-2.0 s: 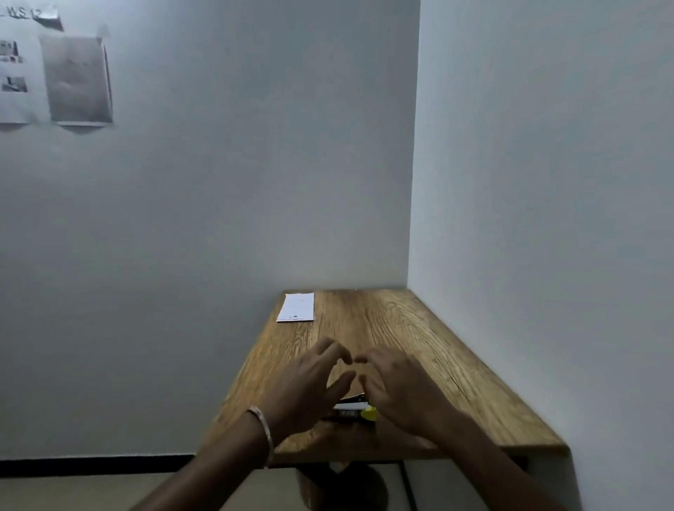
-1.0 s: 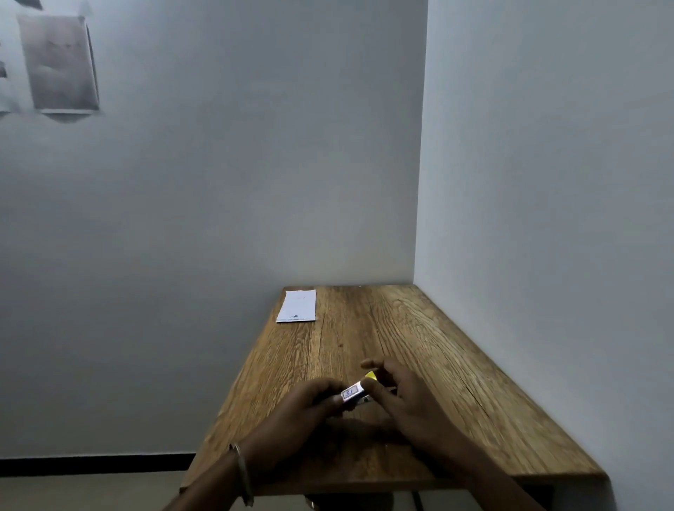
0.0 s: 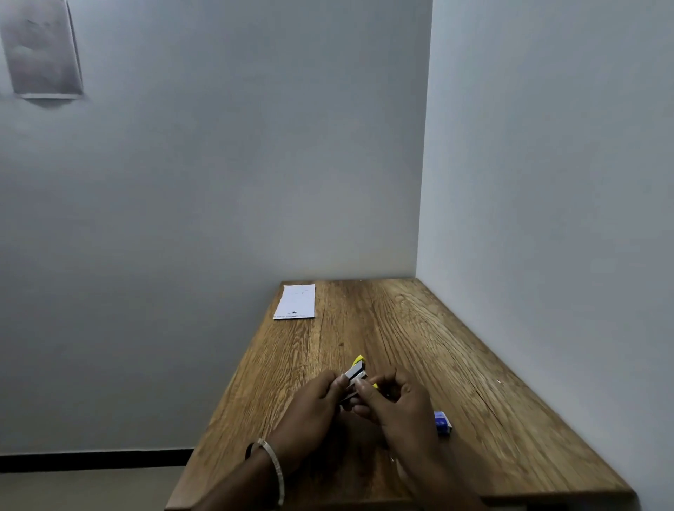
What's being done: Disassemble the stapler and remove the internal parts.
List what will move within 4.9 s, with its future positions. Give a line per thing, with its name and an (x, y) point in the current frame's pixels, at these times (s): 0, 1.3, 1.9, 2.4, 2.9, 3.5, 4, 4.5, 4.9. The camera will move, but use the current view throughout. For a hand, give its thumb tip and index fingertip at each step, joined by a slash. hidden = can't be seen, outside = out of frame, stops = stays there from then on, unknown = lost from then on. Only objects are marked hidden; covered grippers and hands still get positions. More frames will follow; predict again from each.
metal stapler with yellow tips: (355, 379) (347, 389) (352, 385) (342, 379) (334, 379) (324, 393) (328, 385) stops
left hand: (346, 373)/(349, 394) (328, 357)/(343, 384) (351, 394)/(341, 368) (350, 381)/(363, 367) (335, 374)/(352, 380) (320, 356)/(332, 355) (321, 350)/(331, 351) (326, 350)/(336, 351) (322, 351)/(337, 351)
right hand: (359, 385)/(366, 387) (347, 405)/(359, 400) (363, 385)/(375, 380) (351, 373)/(344, 360) (334, 364)/(330, 347) (316, 372)/(314, 362) (319, 371)/(319, 356) (323, 372)/(323, 360) (317, 379)/(316, 369)

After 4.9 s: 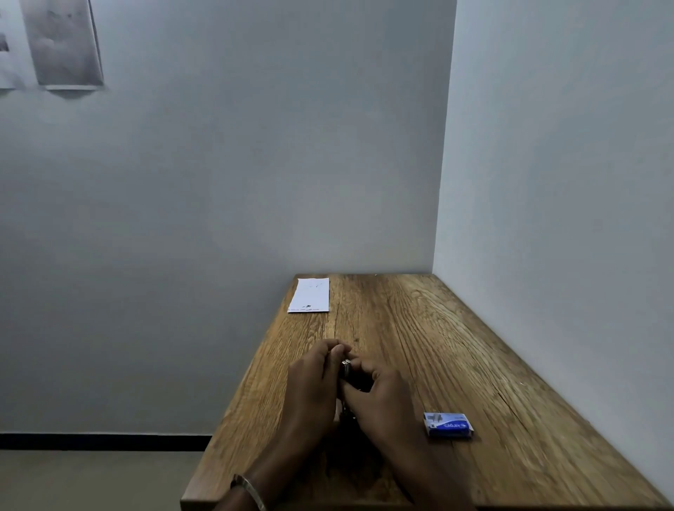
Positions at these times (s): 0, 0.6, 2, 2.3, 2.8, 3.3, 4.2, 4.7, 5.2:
metal stapler with yellow tips: (345, 379) (343, 382) (338, 381) (342, 402) (350, 404) (358, 374) (336, 381) (336, 381) (324, 379)
left hand: (339, 347)/(355, 348) (339, 344)/(350, 348) (334, 345)/(345, 351) (331, 347)/(343, 348) (335, 374)/(348, 364) (351, 401)/(361, 370) (341, 384)/(346, 380) (339, 385)/(342, 377) (336, 388)/(344, 384)
right hand: (333, 375)/(333, 365) (336, 371)/(328, 359) (333, 375)/(326, 361) (338, 380)/(330, 360) (355, 374)/(353, 363) (370, 358)/(383, 353) (361, 372)/(360, 360) (361, 381)/(355, 368) (340, 381)/(323, 364)

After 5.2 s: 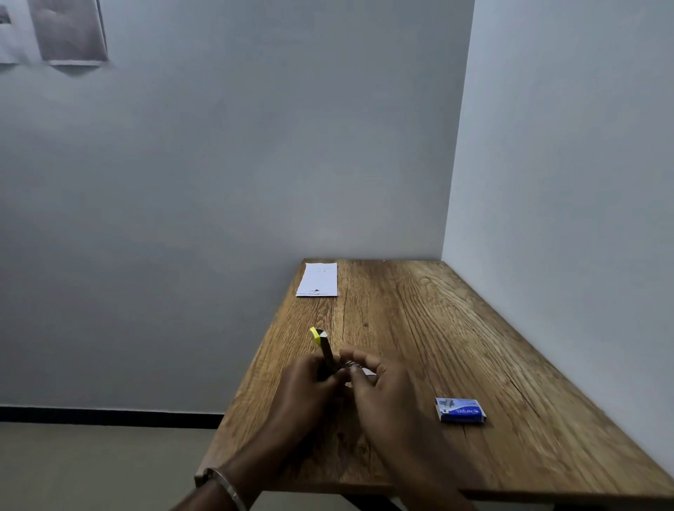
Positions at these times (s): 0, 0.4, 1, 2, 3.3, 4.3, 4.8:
metal stapler with yellow tips: (336, 362) (343, 364) (346, 368) (344, 365) (349, 352) (363, 370) (360, 370)
left hand: (347, 371)/(355, 367) (346, 364)/(351, 363) (348, 369)/(352, 365) (345, 369)/(349, 363) (352, 355)/(355, 355) (371, 377)/(354, 369) (366, 381)/(351, 367)
right hand: (352, 364)/(335, 347) (383, 362)/(374, 335) (386, 375)/(370, 362) (380, 362)/(373, 331) (429, 351)/(417, 339) (430, 358)/(416, 336) (388, 372)/(375, 358)

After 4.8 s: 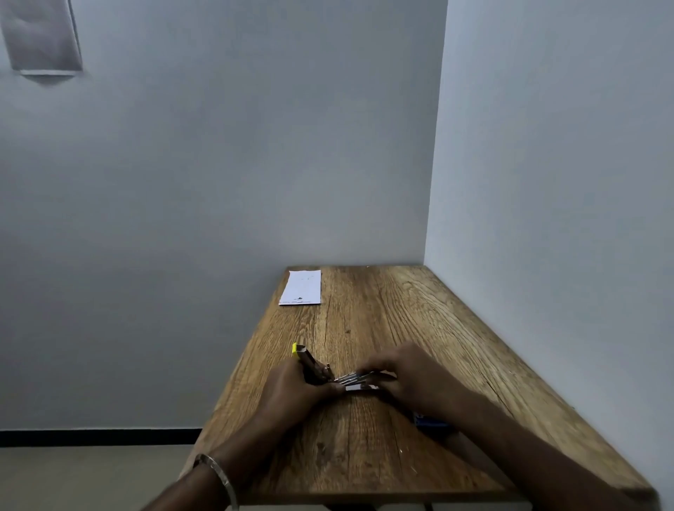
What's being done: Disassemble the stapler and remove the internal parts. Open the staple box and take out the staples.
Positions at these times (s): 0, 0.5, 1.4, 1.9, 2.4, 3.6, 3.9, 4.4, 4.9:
left hand: (345, 388)/(330, 374) (320, 383)/(313, 368) (411, 389)/(403, 389) (413, 416)/(406, 380) (414, 419)/(413, 387) (423, 423)/(419, 398) stops
right hand: (367, 378)/(355, 365) (369, 372)/(359, 355) (440, 424)/(428, 390) (437, 429)/(425, 387) (437, 428)/(422, 380) (442, 412)/(431, 399) (449, 413)/(439, 404) (443, 419)/(432, 410) (449, 402)/(446, 399)

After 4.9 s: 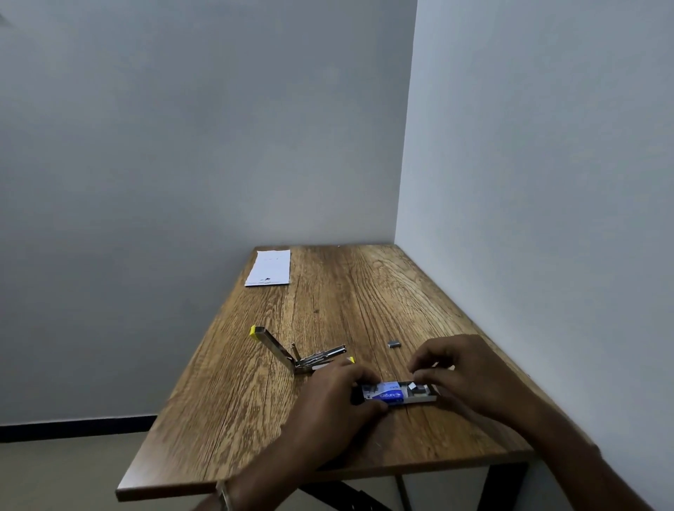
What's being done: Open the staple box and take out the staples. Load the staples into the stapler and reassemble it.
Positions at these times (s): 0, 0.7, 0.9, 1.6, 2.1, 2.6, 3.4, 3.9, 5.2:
metal stapler with yellow tips: (302, 361) (302, 361) (302, 361) (282, 362) (281, 366) (280, 364) (280, 363) (282, 362) (288, 361)
strip of staples: (412, 377) (411, 339) (384, 328) (317, 351) (308, 357) (307, 355) (314, 354) (318, 354) (333, 350)
left hand: (389, 400)/(383, 372) (356, 361)/(359, 356) (272, 337)/(276, 333) (291, 354)/(281, 346) (290, 350)/(283, 346) (291, 351)/(283, 348) (289, 352)/(281, 346) (292, 353)/(285, 355) (290, 354)/(281, 354)
right hand: (414, 377)/(411, 374) (420, 347)/(404, 328) (392, 334)/(381, 321) (318, 349)/(310, 344) (318, 354)/(310, 350) (317, 351)/(304, 344) (316, 364)/(302, 359) (341, 357)/(325, 347) (344, 349)/(339, 343)

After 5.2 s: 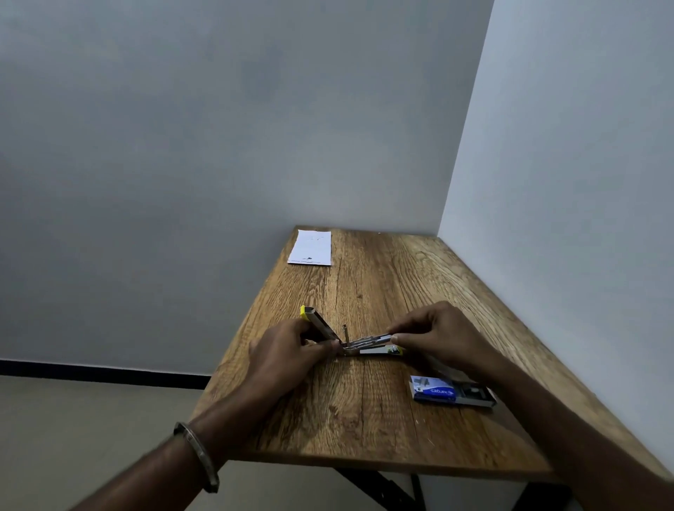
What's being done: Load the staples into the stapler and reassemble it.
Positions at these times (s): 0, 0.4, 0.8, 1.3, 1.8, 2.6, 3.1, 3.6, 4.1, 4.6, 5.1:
metal stapler with yellow tips: (350, 345) (350, 345) (349, 343) (346, 343) (347, 345) (348, 342) (356, 330) (368, 333) (373, 332) (379, 330) (385, 332)
left hand: (341, 337)/(332, 336) (341, 337)/(333, 333) (342, 336)/(333, 336) (341, 338)/(333, 338) (341, 338)/(333, 340) (344, 339)/(335, 339) (342, 324)/(345, 306) (353, 328)/(360, 319) (358, 332)/(365, 311) (368, 323)/(373, 311) (377, 326)/(379, 319)
right hand: (394, 339)/(389, 332) (393, 338)/(389, 333) (394, 340)/(390, 329) (345, 331)/(336, 317) (365, 338)/(362, 333) (391, 352)/(381, 320) (390, 347)/(382, 316) (392, 347)/(391, 287) (394, 350)/(388, 305) (399, 346)/(395, 300) (406, 318)/(399, 295)

